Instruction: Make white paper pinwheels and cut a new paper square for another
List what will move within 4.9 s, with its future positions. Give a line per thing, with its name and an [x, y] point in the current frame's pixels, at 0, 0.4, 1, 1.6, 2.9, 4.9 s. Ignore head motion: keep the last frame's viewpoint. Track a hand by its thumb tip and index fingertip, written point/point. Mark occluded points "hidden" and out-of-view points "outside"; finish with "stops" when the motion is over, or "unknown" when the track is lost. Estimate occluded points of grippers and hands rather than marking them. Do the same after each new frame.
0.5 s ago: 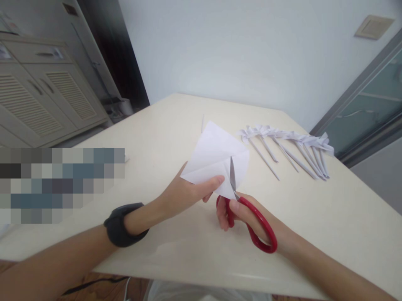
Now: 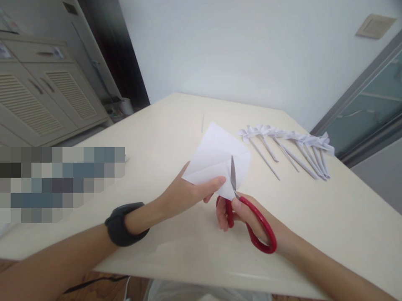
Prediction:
white paper square: [219, 158] [219, 159] [222, 164] [224, 165] [224, 165] [225, 182]
red-handled scissors: [240, 202] [239, 202] [240, 202] [239, 201] [240, 200] [266, 175]
left hand: [225, 177]/[207, 197] [225, 179]/[208, 199] [229, 184]/[211, 202] [229, 186]/[211, 204] [230, 187]/[212, 204] [214, 192]/[222, 184]
right hand: [230, 200]/[219, 219] [230, 201]/[220, 223] [231, 198]/[222, 223] [229, 199]/[223, 225] [230, 198]/[223, 222] [253, 181]/[243, 188]

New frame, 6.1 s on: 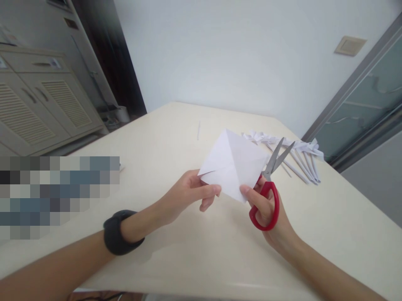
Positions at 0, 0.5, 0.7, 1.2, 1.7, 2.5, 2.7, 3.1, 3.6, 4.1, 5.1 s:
white paper square: [234, 165] [227, 170] [218, 163] [199, 144] [205, 152] [205, 152] [205, 151] [206, 152] [206, 151] [209, 152] [211, 153]
red-handled scissors: [267, 181] [260, 192] [257, 188] [230, 206] [230, 207] stops
left hand: [223, 189]/[210, 204] [229, 202]/[212, 225] [221, 190]/[207, 212] [207, 172]/[193, 195] [215, 183]/[206, 208] [216, 181]/[209, 209] [216, 180]/[209, 208] [216, 181]/[210, 207] [216, 182]/[210, 208] [217, 184]/[210, 212] [217, 186]/[212, 208]
right hand: [242, 185]/[240, 170] [236, 194]/[234, 183] [237, 191]/[236, 197] [229, 204]/[215, 225] [228, 205]/[212, 220] [233, 204]/[214, 226] [233, 205]/[214, 226] [235, 202]/[213, 230] [236, 201]/[212, 229] [226, 209]/[209, 229] [227, 206]/[215, 226]

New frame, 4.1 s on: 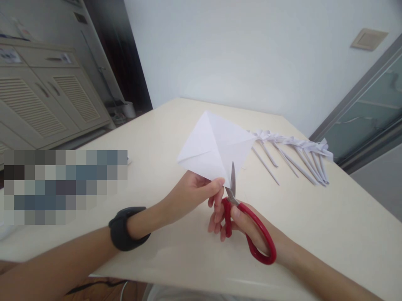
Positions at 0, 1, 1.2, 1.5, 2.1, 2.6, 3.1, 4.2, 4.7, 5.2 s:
white paper square: [217, 148] [219, 149] [220, 149] [221, 150] [223, 152] [226, 155] [226, 156] [228, 160] [230, 162] [225, 164]
left hand: [224, 181]/[216, 208] [224, 183]/[218, 204] [224, 183]/[220, 203] [225, 183]/[220, 205] [227, 186]/[221, 209] [229, 189]/[219, 215] [226, 183]/[221, 199] [226, 185]/[221, 201] [227, 189]/[221, 207] [225, 183]/[221, 202]
right hand: [234, 206]/[215, 226] [235, 203]/[221, 222] [232, 204]/[219, 224] [232, 203]/[217, 222] [231, 203]/[216, 222] [231, 202]/[221, 223] [228, 208]/[216, 222] [230, 209]/[217, 231] [231, 204]/[225, 236] [229, 208]/[214, 224]

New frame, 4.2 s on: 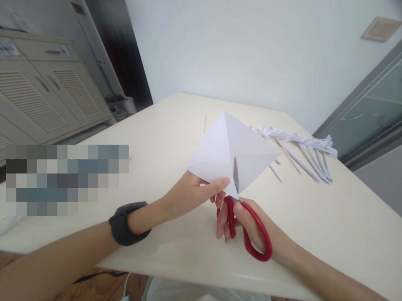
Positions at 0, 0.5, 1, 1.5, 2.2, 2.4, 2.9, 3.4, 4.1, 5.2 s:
white paper square: [231, 155] [233, 157] [227, 159] [231, 164] [229, 165] [232, 168] [232, 168] [215, 145] [226, 165] [242, 156]
red-handled scissors: [241, 205] [241, 204] [240, 205] [242, 205] [241, 204] [242, 204] [241, 204] [237, 207] [271, 167] [272, 174]
left hand: [228, 181]/[223, 196] [229, 185]/[223, 203] [227, 179]/[223, 198] [231, 183]/[225, 208] [231, 186]/[225, 204] [233, 186]/[227, 209] [233, 187]/[226, 207] [219, 166]/[214, 186] [223, 175]/[223, 175] [232, 181]/[233, 193]
right hand: [232, 205]/[219, 226] [234, 200]/[227, 232] [232, 204]/[215, 219] [232, 205]/[220, 234] [233, 203]/[220, 235] [233, 201]/[216, 225] [232, 203]/[226, 231] [227, 212]/[221, 228] [263, 165]/[256, 177] [251, 178]/[255, 189]

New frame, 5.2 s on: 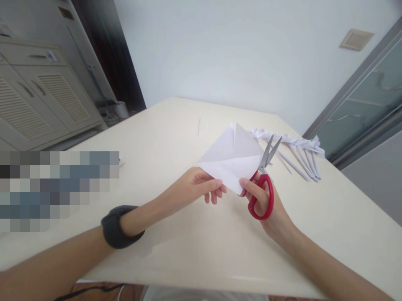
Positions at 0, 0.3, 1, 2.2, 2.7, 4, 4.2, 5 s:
white paper square: [233, 159] [228, 165] [219, 160] [192, 140] [202, 145] [206, 150] stops
red-handled scissors: [262, 176] [255, 181] [246, 186] [241, 186] [232, 204] [231, 202] stops
left hand: [224, 184]/[225, 195] [228, 191]/[230, 203] [224, 188]/[224, 203] [213, 166]/[211, 184] [218, 175]/[211, 193] [220, 179]/[215, 194] stops
right hand: [243, 180]/[246, 191] [238, 184]/[240, 193] [228, 193]/[231, 203] [233, 190]/[226, 204] [228, 207]/[218, 216] [227, 202]/[216, 213] [231, 199]/[215, 213] [236, 195]/[216, 222]

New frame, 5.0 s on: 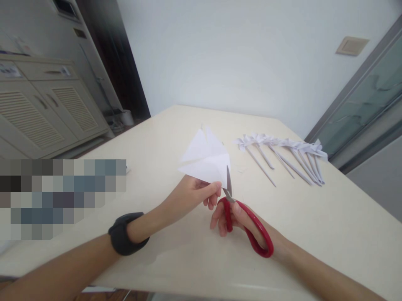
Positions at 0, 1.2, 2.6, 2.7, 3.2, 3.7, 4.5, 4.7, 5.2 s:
right hand: [238, 200]/[219, 227] [227, 204]/[217, 228] [231, 202]/[220, 226] [231, 201]/[220, 227] [226, 206]/[219, 230] stops

